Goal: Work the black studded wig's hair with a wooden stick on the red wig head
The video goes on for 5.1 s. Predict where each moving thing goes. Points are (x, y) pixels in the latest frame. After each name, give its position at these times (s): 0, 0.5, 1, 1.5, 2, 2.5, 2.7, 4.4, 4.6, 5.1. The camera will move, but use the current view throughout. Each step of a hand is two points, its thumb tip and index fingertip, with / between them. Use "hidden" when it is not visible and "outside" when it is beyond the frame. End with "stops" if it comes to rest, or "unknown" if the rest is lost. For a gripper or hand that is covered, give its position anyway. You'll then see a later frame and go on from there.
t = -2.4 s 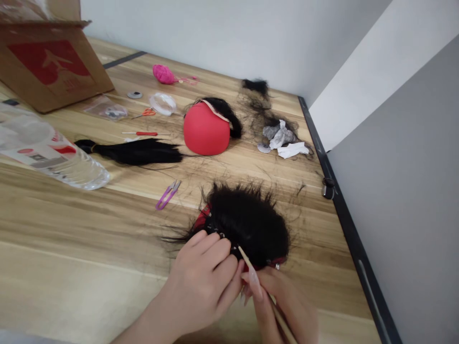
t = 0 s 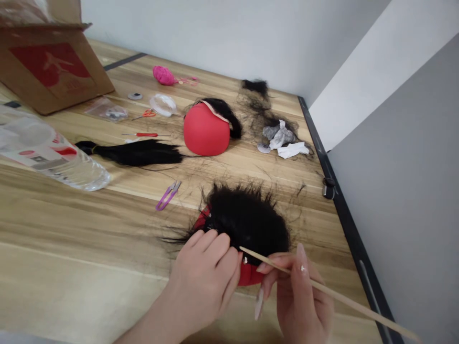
long wooden stick: (326, 290) (318, 280) (323, 287) (320, 290) (280, 295) (278, 295) (278, 295) (284, 304) (275, 305) (272, 300)
left hand: (233, 255)/(232, 272) (231, 252)/(226, 279) (239, 266)/(229, 295) (241, 282)/(230, 313) (250, 283)/(243, 303) (250, 283)/(243, 307) (249, 284)/(243, 310) (240, 256)/(234, 279) stops
right hand: (300, 261)/(272, 265) (295, 260)/(277, 263) (294, 262)/(278, 257) (292, 266)/(279, 262) (262, 271)/(254, 279) (260, 273)/(254, 277) (259, 272)/(253, 276) (263, 279)/(254, 285) (253, 282)/(249, 278) (255, 279)/(250, 281)

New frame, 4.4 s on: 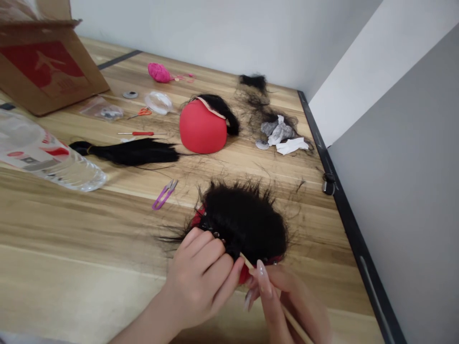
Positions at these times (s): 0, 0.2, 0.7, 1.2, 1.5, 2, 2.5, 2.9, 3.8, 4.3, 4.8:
long wooden stick: (278, 304) (269, 305) (266, 299) (267, 300) (266, 300) (266, 300) (264, 299) (262, 296) (262, 297) (260, 295) (259, 292)
right hand: (257, 278)/(249, 285) (247, 281)/(244, 277) (249, 279)/(245, 280) (251, 277)/(246, 280) (252, 276)/(246, 278) (250, 277)/(245, 279) (249, 276)/(244, 278) (247, 272)/(242, 279) (246, 275)/(241, 279) (242, 274)/(238, 281) (244, 270)/(239, 281)

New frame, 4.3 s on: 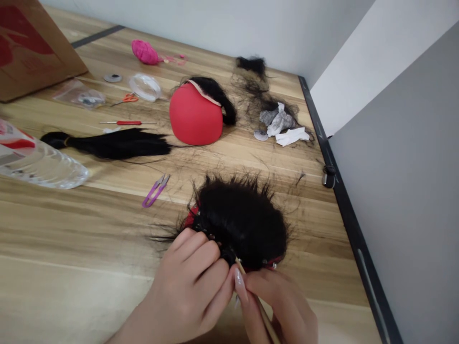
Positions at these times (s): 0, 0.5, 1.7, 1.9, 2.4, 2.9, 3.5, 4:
long wooden stick: (260, 306) (259, 303) (258, 299) (257, 296) (262, 294) (271, 295) (279, 296) (290, 290)
left hand: (226, 263)/(219, 288) (226, 264)/(220, 287) (225, 264)/(221, 290) (226, 271)/(220, 299) (222, 277)/(216, 316) (223, 277)/(217, 316) (223, 276)/(218, 312) (222, 266)/(217, 296)
right hand: (240, 281)/(236, 290) (242, 278)/(237, 289) (245, 277)/(237, 288) (253, 274)/(242, 285) (249, 279)/(242, 284) (256, 276)/(246, 278) (257, 280)/(247, 274) (284, 278)/(253, 264)

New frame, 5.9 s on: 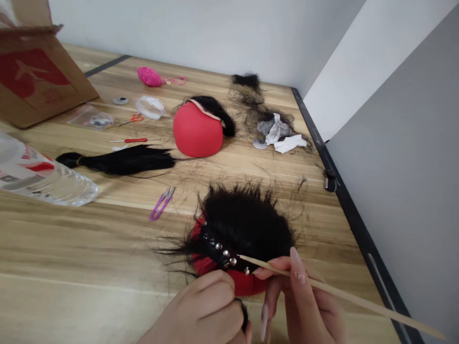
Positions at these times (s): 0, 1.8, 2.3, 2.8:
right hand: (292, 268)/(270, 266) (289, 266)/(267, 273) (283, 268)/(259, 276) (283, 266)/(263, 278)

